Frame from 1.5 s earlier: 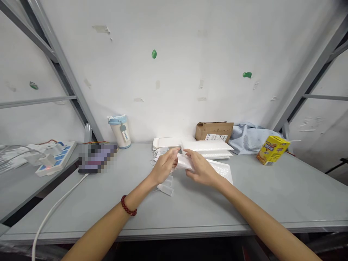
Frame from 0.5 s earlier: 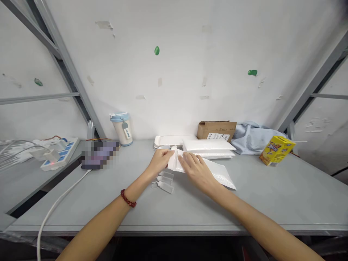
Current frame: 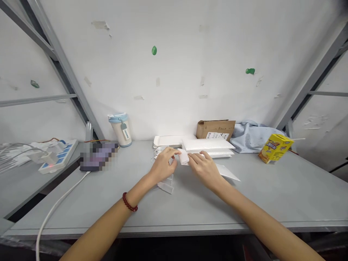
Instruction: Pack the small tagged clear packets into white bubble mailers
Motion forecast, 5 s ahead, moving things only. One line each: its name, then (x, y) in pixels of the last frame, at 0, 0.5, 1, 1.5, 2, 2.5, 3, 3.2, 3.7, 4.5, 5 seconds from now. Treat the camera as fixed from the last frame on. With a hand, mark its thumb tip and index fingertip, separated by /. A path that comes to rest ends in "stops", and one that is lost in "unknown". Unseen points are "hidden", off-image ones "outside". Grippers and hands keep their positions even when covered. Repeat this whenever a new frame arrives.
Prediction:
white bubble mailer: (209, 167) (217, 172) (221, 172) (222, 172) (224, 173) (226, 173) (223, 173) (223, 174) (217, 168) stops
left hand: (176, 160)/(183, 155) (192, 167)/(187, 175) (192, 173)/(193, 175) (197, 177)/(200, 173) (203, 183)/(207, 179) (196, 183)/(197, 168) (195, 189)/(197, 175) (197, 182)/(194, 175) (197, 180)/(196, 177) (197, 178)/(197, 174) (169, 145)/(172, 147)
right hand: (194, 160)/(189, 163) (193, 155)/(192, 156) (198, 178)/(196, 165) (209, 188)/(197, 168) (206, 191)/(194, 169) (204, 189)/(192, 173) (206, 188)/(191, 169) (208, 182)/(191, 168) (212, 175)/(194, 170) (211, 180)/(194, 169) (207, 185)/(193, 167)

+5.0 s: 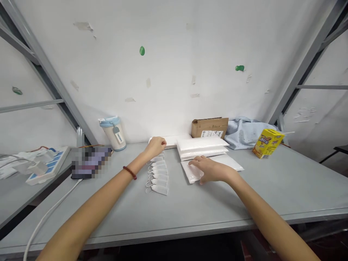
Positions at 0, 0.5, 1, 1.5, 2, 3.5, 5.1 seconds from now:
white bubble mailer: (170, 140) (172, 139) (173, 135) (172, 138) (179, 147) (193, 162) (198, 159)
left hand: (164, 146)/(166, 148) (167, 145)/(168, 146) (165, 138)/(167, 139) (166, 143)/(168, 144) (164, 149)/(165, 143) (171, 157)/(169, 161) (151, 147)/(151, 148)
right hand: (202, 185)/(189, 167) (191, 176)/(187, 161) (193, 160)/(191, 152) (193, 151)/(188, 144) (198, 152)/(194, 154) (187, 168)/(179, 154) (190, 162)/(185, 152)

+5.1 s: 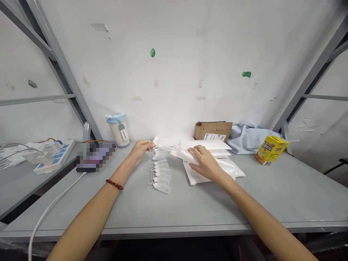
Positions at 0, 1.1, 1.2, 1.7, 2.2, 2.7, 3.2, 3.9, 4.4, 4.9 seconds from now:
small tagged clear packet: (161, 149) (172, 155) hidden hidden hidden hidden hidden hidden hidden hidden
small tagged clear packet: hidden hidden hidden (161, 152) (161, 152) (161, 152) (161, 152) (161, 152) (160, 148) (169, 153)
left hand: (155, 145)/(155, 147) (172, 155)/(169, 166) (172, 155)/(169, 165) (145, 142)/(152, 147) (150, 151)/(152, 150) (151, 152)/(152, 153) (150, 152)/(151, 154) (152, 152)/(152, 154) (152, 145)/(151, 148) (160, 151)/(159, 154)
right hand: (193, 163)/(188, 152) (189, 167)/(182, 157) (189, 167)/(182, 157) (191, 163)/(185, 154) stops

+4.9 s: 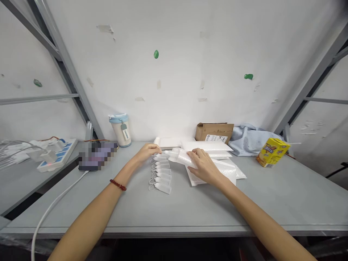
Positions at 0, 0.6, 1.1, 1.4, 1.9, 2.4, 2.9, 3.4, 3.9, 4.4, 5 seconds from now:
left hand: (162, 151)/(161, 154) (173, 164)/(169, 170) (166, 157)/(171, 158) (155, 148)/(158, 148) (151, 150)/(154, 151) (158, 153)/(158, 152) (160, 163)/(161, 162) (155, 170)/(157, 169) (155, 177)/(157, 177) (153, 182)/(155, 181) (155, 174)/(154, 174)
right hand: (192, 166)/(187, 155) (189, 169)/(182, 160) (189, 170)/(183, 162) (189, 170)/(183, 162) (191, 165)/(186, 154) (192, 164)/(188, 154) stops

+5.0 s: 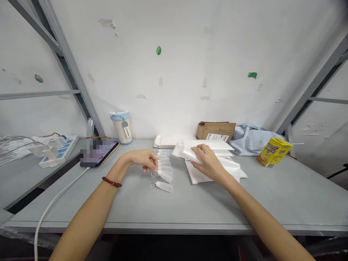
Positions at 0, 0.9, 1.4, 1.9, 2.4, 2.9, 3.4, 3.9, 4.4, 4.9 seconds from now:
white bubble mailer: (207, 160) (205, 164) (204, 162) (203, 158) (199, 162) (196, 165) (196, 160) (200, 163) (205, 158) (216, 165)
small tagged clear packet: (165, 175) (169, 155) hidden hidden hidden hidden hidden hidden hidden hidden
left hand: (156, 172)/(155, 172) (161, 152)/(158, 155) (173, 157)/(180, 154) (165, 142)/(166, 142) (178, 159)/(176, 160) (180, 162)/(177, 163) (176, 151)/(173, 156) (176, 153)/(177, 157) (177, 156)/(182, 156) (191, 166)/(187, 173)
right hand: (194, 161)/(191, 152) (193, 166)/(187, 156) (192, 163)/(187, 153) (193, 160)/(190, 148) (190, 164)/(184, 153) (188, 168)/(179, 157) (198, 162)/(183, 154) (196, 164)/(182, 158) (200, 158)/(187, 156) (207, 153)/(197, 154)

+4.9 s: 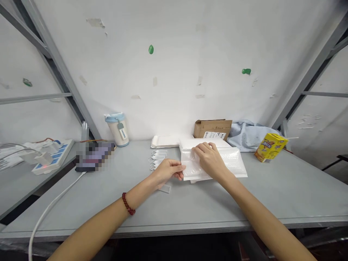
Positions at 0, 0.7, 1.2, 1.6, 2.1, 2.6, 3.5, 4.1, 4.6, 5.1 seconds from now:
white bubble mailer: (170, 141) (170, 141) (170, 141) (170, 141) (170, 140) (169, 138) (158, 127) (155, 126) (152, 121) (180, 138)
left hand: (188, 166)/(184, 173) (192, 176)/(194, 178) (148, 148)/(156, 146) (147, 151)/(155, 146) (150, 152)/(154, 141) (149, 146)/(152, 138) (140, 131)/(135, 132) (132, 131)/(127, 131) (127, 127)/(122, 127) (154, 141)/(150, 141)
right hand: (204, 152)/(194, 153) (202, 155)/(197, 156) (202, 157)/(197, 158) (200, 157)/(196, 159) (196, 157)/(196, 159) (196, 157)/(196, 160) (193, 154)/(191, 153) (192, 153)/(190, 146) (191, 153)/(189, 146) (191, 154)/(187, 140)

